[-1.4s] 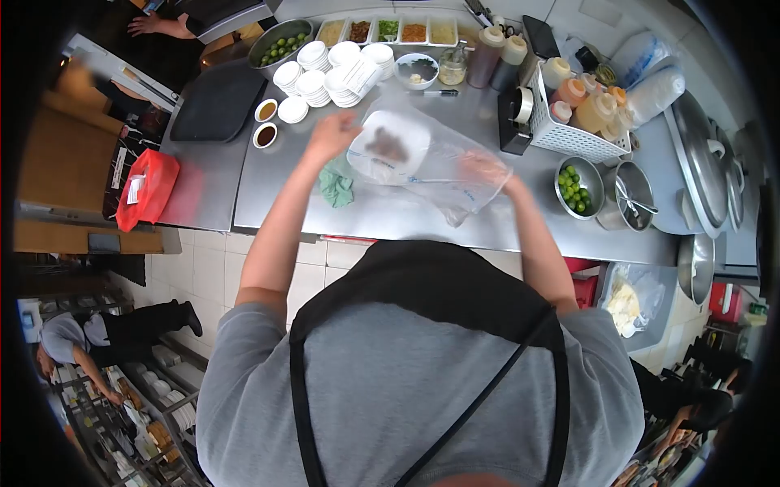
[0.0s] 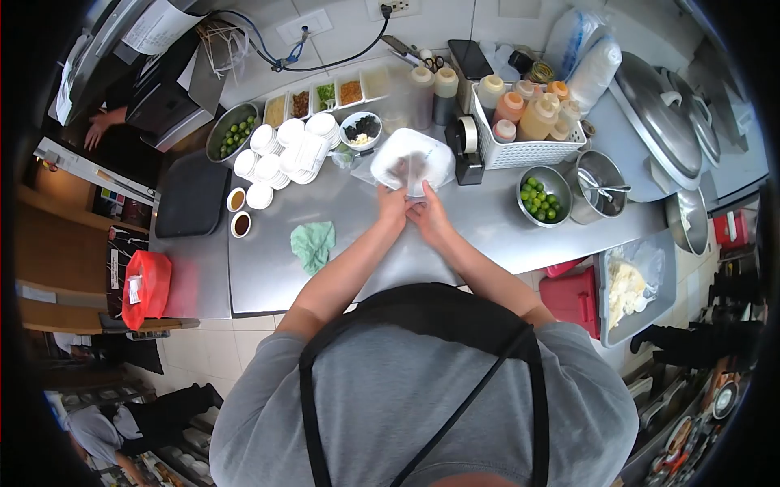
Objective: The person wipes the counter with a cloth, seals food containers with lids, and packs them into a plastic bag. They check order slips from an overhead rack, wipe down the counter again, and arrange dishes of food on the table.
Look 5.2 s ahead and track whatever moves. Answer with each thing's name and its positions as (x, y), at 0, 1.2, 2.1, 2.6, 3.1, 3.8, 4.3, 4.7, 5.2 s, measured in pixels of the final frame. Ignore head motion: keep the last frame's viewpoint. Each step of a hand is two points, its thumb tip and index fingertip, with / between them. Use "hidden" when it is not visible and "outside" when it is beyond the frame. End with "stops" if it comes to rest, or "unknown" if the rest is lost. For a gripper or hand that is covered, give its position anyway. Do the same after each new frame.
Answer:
white square food container: (411, 164) (422, 148) stops
clear plastic bag: (408, 169) (420, 155) stops
green cloth: (313, 245) (313, 245) (282, 296) (401, 238) (412, 221) (331, 223) (338, 216) stops
left hand: (407, 185)/(395, 174) (315, 338)/(318, 332) (351, 431)/(353, 432) (316, 416)/(318, 417) (302, 385)/(303, 386) (288, 327)/(292, 324) (418, 290)/(420, 288) (555, 138)/(585, 122) unknown
right hand: (427, 185)/(413, 186) (356, 221)/(357, 221) (279, 316)/(267, 302) (381, 269)/(380, 245) (369, 233)/(387, 209) (321, 246)/(325, 228) (529, 314)/(539, 295) (666, 294)/(674, 278) (748, 164)/(750, 151)

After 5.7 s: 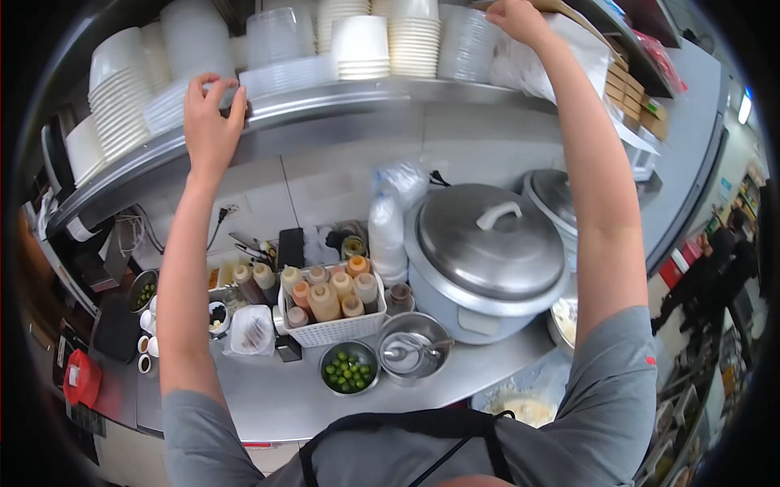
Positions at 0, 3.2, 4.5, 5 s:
clear round lid: hidden hidden (206, 451) (205, 421)
left hand: (242, 89)/(234, 81) (460, 158)/(471, 146) (193, 470)/(196, 469) (180, 440)/(182, 435)
right hand: (492, 20)/(497, 16) (476, 167)/(477, 143) (203, 452)/(199, 444) (202, 408)/(199, 401)

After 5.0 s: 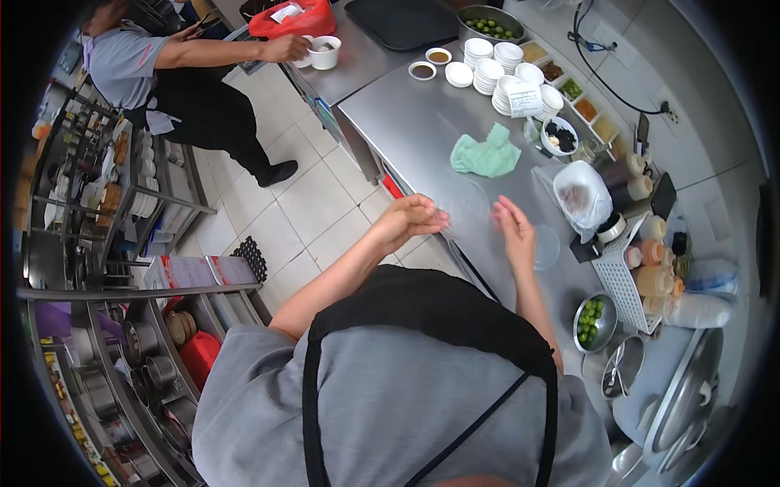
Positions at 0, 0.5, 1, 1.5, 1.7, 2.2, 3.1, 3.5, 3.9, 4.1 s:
clear round lid: (464, 208) (523, 201) (516, 201) (460, 142) (454, 135) (448, 134) (460, 142) (466, 142) (435, 91) (435, 91)
white paper cup of dark food: (324, 52) (324, 52) (351, 44) (447, 121) (447, 123) (444, 126) (455, 141) (463, 144) (434, 97) (434, 97)
white paper cup of pale food: (300, 52) (300, 52) (300, 52) (300, 52) (300, 52) (300, 52) (300, 52) (300, 52) (300, 52) (321, 48)
left hand: (430, 209)/(436, 205) (365, 81)/(363, 81) (343, 52)/(340, 54) (446, 109)/(442, 114) (451, 105)/(450, 116) (446, 103)/(441, 115) (428, 115)/(433, 114) (447, 119)/(450, 120) (353, 37)/(347, 37) (320, 44)/(302, 47)
right hand: (500, 214)/(501, 201) (541, 202)/(547, 196) (537, 201)/(543, 201) (480, 132)/(484, 130) (468, 120)/(471, 121) (466, 117)/(463, 125) (474, 153)/(476, 145) (478, 157)/(480, 149) (543, 199)/(547, 198) (558, 240)/(561, 241)

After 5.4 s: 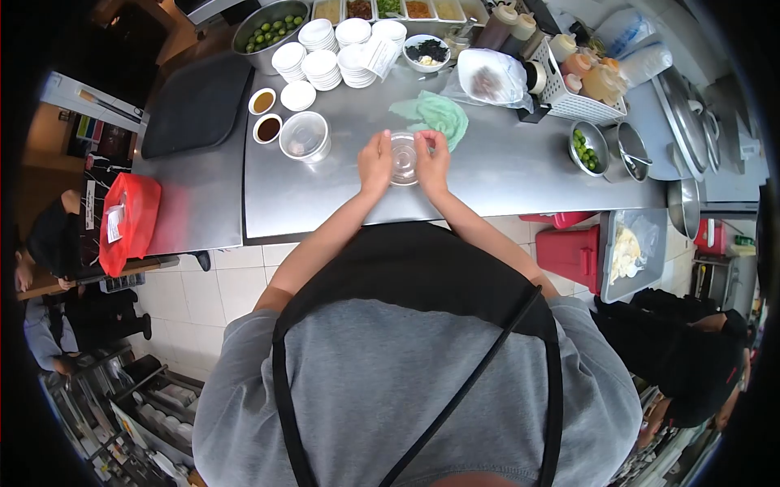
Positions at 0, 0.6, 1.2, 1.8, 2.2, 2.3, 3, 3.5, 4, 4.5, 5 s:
clear round lid: (403, 157) (404, 158) (398, 149) (395, 148) (395, 148) (395, 148) (395, 148) (402, 145) (405, 137) (376, 126) (388, 119)
white paper cup of pale food: (403, 161) (404, 161) (399, 151) (396, 151) (396, 151) (396, 151) (396, 151) (402, 149) (404, 141) (393, 139) (402, 123)
strip of clear tape: hidden hidden hidden (536, 114) (552, 151) (548, 156) (408, 163) (399, 150) (402, 140) hidden hidden
left hand: (387, 133)/(387, 135) (388, 133)/(391, 134) (399, 118)/(397, 109) (537, 128)/(537, 130) (544, 108)/(543, 113) (544, 115)/(541, 118) (368, 128)/(359, 117) (380, 145)/(375, 156) (394, 129)/(386, 129) (357, 129)/(379, 129) (371, 118)/(385, 121)
right hand: (418, 135)/(421, 134) (417, 133)/(415, 141) (512, 102)/(520, 101) (539, 99)/(537, 99) (561, 183)/(556, 185) (556, 201)/(551, 201) (433, 191)/(438, 197) (413, 171)/(410, 148) (411, 170)/(412, 142) (426, 154)/(426, 134) (441, 131)/(435, 132)

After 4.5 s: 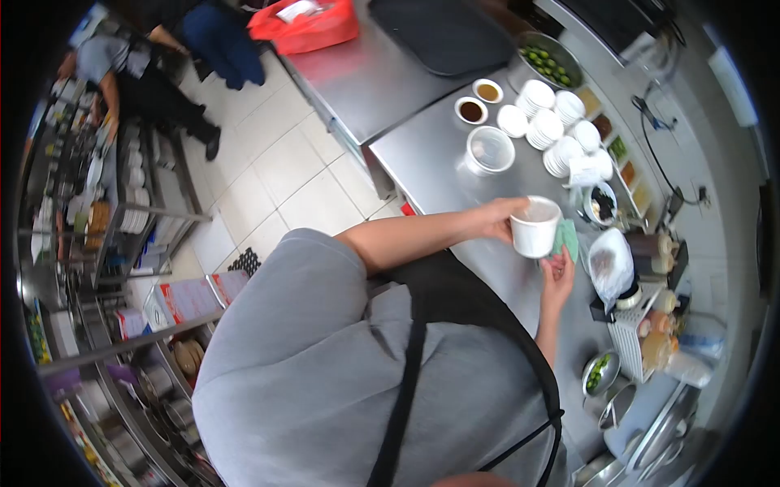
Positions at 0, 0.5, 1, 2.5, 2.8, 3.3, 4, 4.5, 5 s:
clear round lid: (491, 149) (491, 149) (491, 149) (491, 149) (491, 149) (491, 149) (491, 149) (471, 192) (392, 81)
clear round lid: (536, 209) (548, 216) (532, 225) stops
white paper cup of dark food: (489, 152) (489, 152) (489, 152) (489, 152) (489, 152) (489, 152) (489, 152) (467, 194) (391, 82)
white paper cup of pale food: (534, 229) (551, 229) (530, 231) stops
strip of clear tape: hidden hidden hidden (592, 349) (561, 233) (481, 170) (479, 182) (473, 191) hidden
left hand: (528, 197)/(533, 211) (543, 203)/(542, 212) (537, 209)/(529, 207) (624, 336)/(628, 329) (586, 186)/(593, 170) (498, 147)/(506, 139) (494, 147)/(483, 153) (474, 170)/(461, 175) (301, 15)/(295, 10)
right hand: (537, 261)/(551, 251) (562, 262)/(558, 258) (568, 293)/(568, 288) (551, 372)/(549, 368) (532, 279)/(526, 275) (461, 201)/(461, 214) (485, 211)/(490, 206) (488, 205)/(488, 198) (407, 82)/(413, 77)

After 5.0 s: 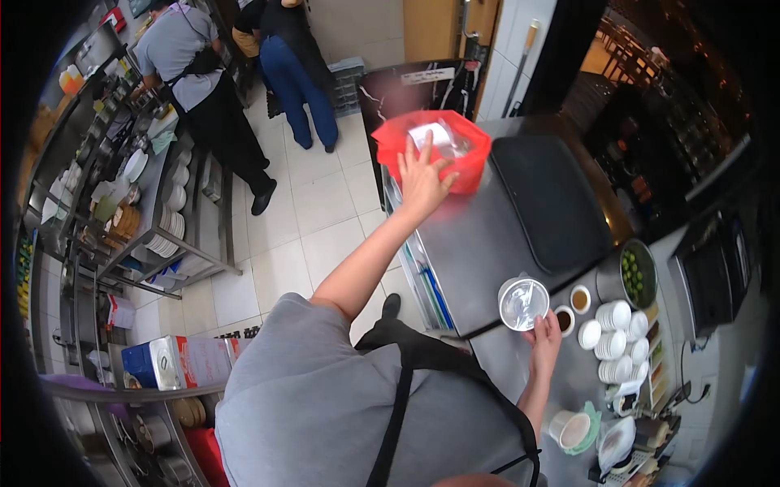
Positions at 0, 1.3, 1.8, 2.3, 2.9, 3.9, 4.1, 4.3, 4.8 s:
clear round lid: (524, 304) (449, 130) (415, 130) stops
white paper cup of dark food: (520, 302) (443, 133) (414, 132) stops
left hand: (456, 178)/(451, 165) (386, 127)/(392, 116) (392, 112)/(402, 96) (381, 121)/(385, 115) (395, 159)/(402, 154) (391, 143)/(388, 148) (397, 141)/(396, 146) (392, 135)/(385, 135) (389, 153)/(391, 145)
right hand: (540, 318)/(543, 306) (459, 121)/(454, 123) (421, 118)/(417, 121) (419, 151)/(417, 150) (413, 150)/(414, 145) (427, 133)/(424, 129) (434, 131)/(435, 129) (425, 122)/(430, 121) (422, 152)/(427, 145)

